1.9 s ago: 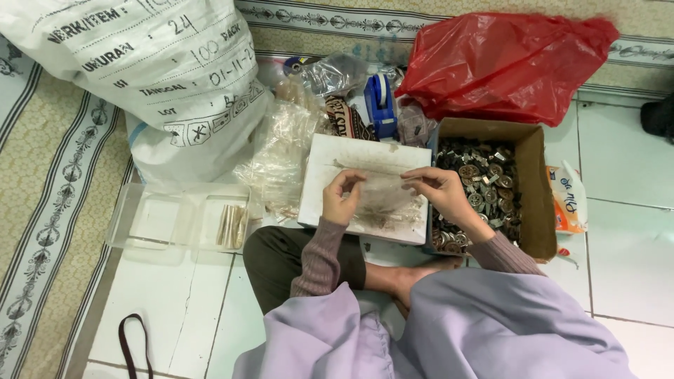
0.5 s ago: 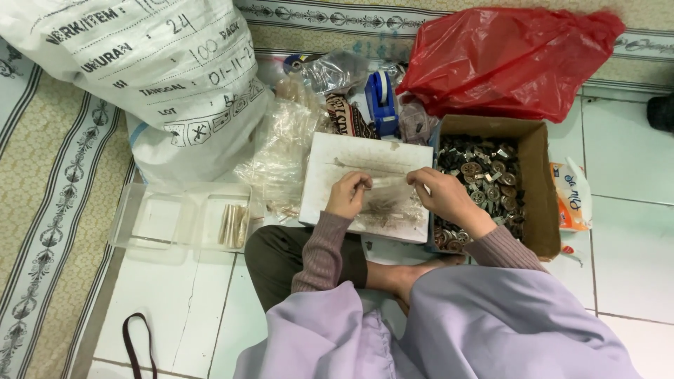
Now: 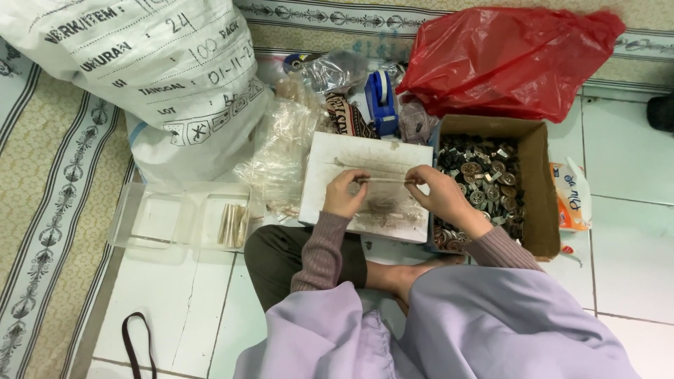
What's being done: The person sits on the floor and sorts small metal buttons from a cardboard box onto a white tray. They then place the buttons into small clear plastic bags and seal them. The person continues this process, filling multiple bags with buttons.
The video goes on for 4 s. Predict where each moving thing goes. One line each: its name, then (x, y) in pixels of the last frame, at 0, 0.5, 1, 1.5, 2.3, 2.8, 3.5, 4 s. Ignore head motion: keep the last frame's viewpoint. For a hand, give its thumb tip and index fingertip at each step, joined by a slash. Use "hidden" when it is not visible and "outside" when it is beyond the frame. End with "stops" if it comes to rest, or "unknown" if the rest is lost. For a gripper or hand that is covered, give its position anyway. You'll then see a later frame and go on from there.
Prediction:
left hand: (365, 184)/(368, 176) (367, 194)/(370, 188) (365, 187)/(367, 183) (372, 193)/(374, 190) (364, 176)/(378, 176) (373, 172)/(369, 154) (381, 201)/(387, 168) (383, 178)/(395, 187)
right hand: (410, 187)/(407, 179) (410, 195)/(404, 194) (409, 188)/(403, 186) (414, 191)/(406, 189) (418, 175)/(407, 179) (414, 179)/(416, 163) (414, 180)/(415, 171) (418, 174)/(409, 176)

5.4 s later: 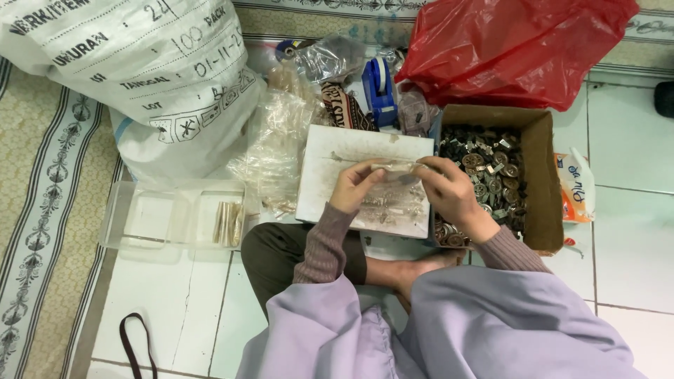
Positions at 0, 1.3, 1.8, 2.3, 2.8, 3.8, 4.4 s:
small clear plastic bag of buttons: (394, 182) (390, 194) (393, 202) (398, 197) (397, 200) (366, 186) (376, 178)
left hand: (385, 170)/(387, 159) (388, 185)/(381, 174) (384, 177)/(374, 148) (399, 184)/(398, 174) (399, 184)/(401, 175) (353, 197)/(339, 181) (362, 193)/(354, 173)
right hand: (424, 170)/(414, 173) (419, 186)/(407, 185) (410, 188)/(398, 176) (415, 177)/(406, 163) (414, 176)/(405, 165) (377, 185)/(377, 185) (338, 193)/(333, 171)

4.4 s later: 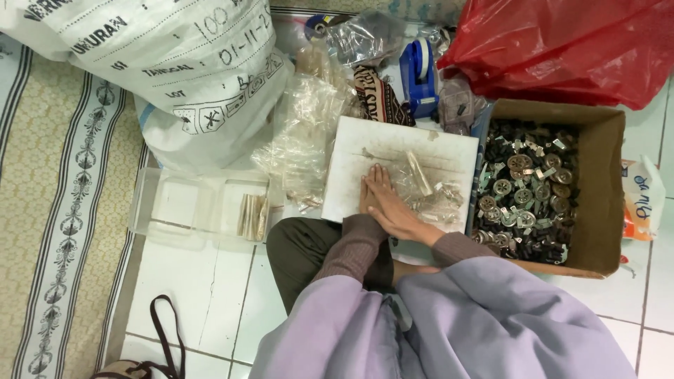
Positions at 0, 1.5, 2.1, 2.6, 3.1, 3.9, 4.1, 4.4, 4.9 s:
small clear plastic bag of buttons: (411, 182) (418, 181) (417, 181) (427, 173) (439, 165) (429, 197) stops
left hand: (392, 194)/(386, 171) (391, 195)/(379, 172) (392, 190)/(381, 170) (398, 193)/(393, 172) (406, 196)/(403, 183) (419, 168)/(423, 159) (416, 172)/(417, 163) (410, 179)/(411, 169) (407, 175)/(408, 166)
right hand: (371, 202)/(366, 175) (375, 202)/(375, 171) (424, 152)/(425, 129) (454, 147)/(471, 126) (473, 149)/(481, 148) (457, 182)/(461, 160) (456, 188)/(461, 164) (462, 181)/(457, 172) (461, 181)/(460, 174)

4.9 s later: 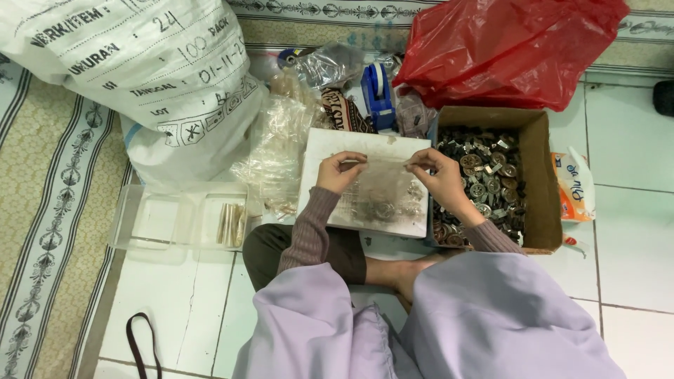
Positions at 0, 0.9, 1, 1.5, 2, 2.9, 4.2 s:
left hand: (366, 167)/(365, 159) (360, 168)/(361, 157) (361, 166)/(361, 154) (358, 171)/(366, 171) (365, 176)/(359, 176) (371, 183)/(368, 177) (377, 171)/(373, 161)
right hand: (410, 166)/(408, 159) (405, 174)/(395, 167) (406, 175)/(401, 160) (409, 173)/(399, 170) (407, 177)/(404, 165) (404, 185)/(402, 179) (420, 178)/(408, 180)

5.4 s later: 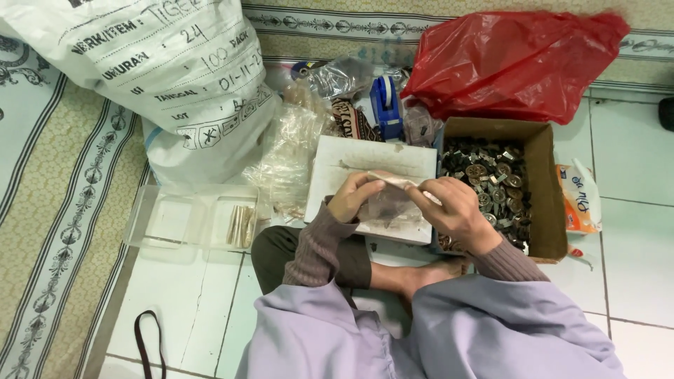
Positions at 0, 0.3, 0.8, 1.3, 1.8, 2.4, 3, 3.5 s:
small clear plastic bag of buttons: (390, 198) (391, 195) (398, 175) (398, 169) (389, 188) (386, 180) (389, 168) (387, 177)
left hand: (386, 180)/(397, 182) (403, 185)/(406, 180) (400, 162)/(407, 153) (404, 159)/(415, 148) (378, 162)/(387, 157) (382, 164)/(391, 166) (399, 182)/(399, 167) (391, 168)/(399, 162)
right hand: (414, 187)/(409, 194) (419, 190)/(405, 191) (422, 170)/(412, 150) (420, 143)/(410, 131) (406, 164)/(401, 165) (412, 165)/(393, 150) (408, 156)/(403, 145) (408, 157)/(403, 164)

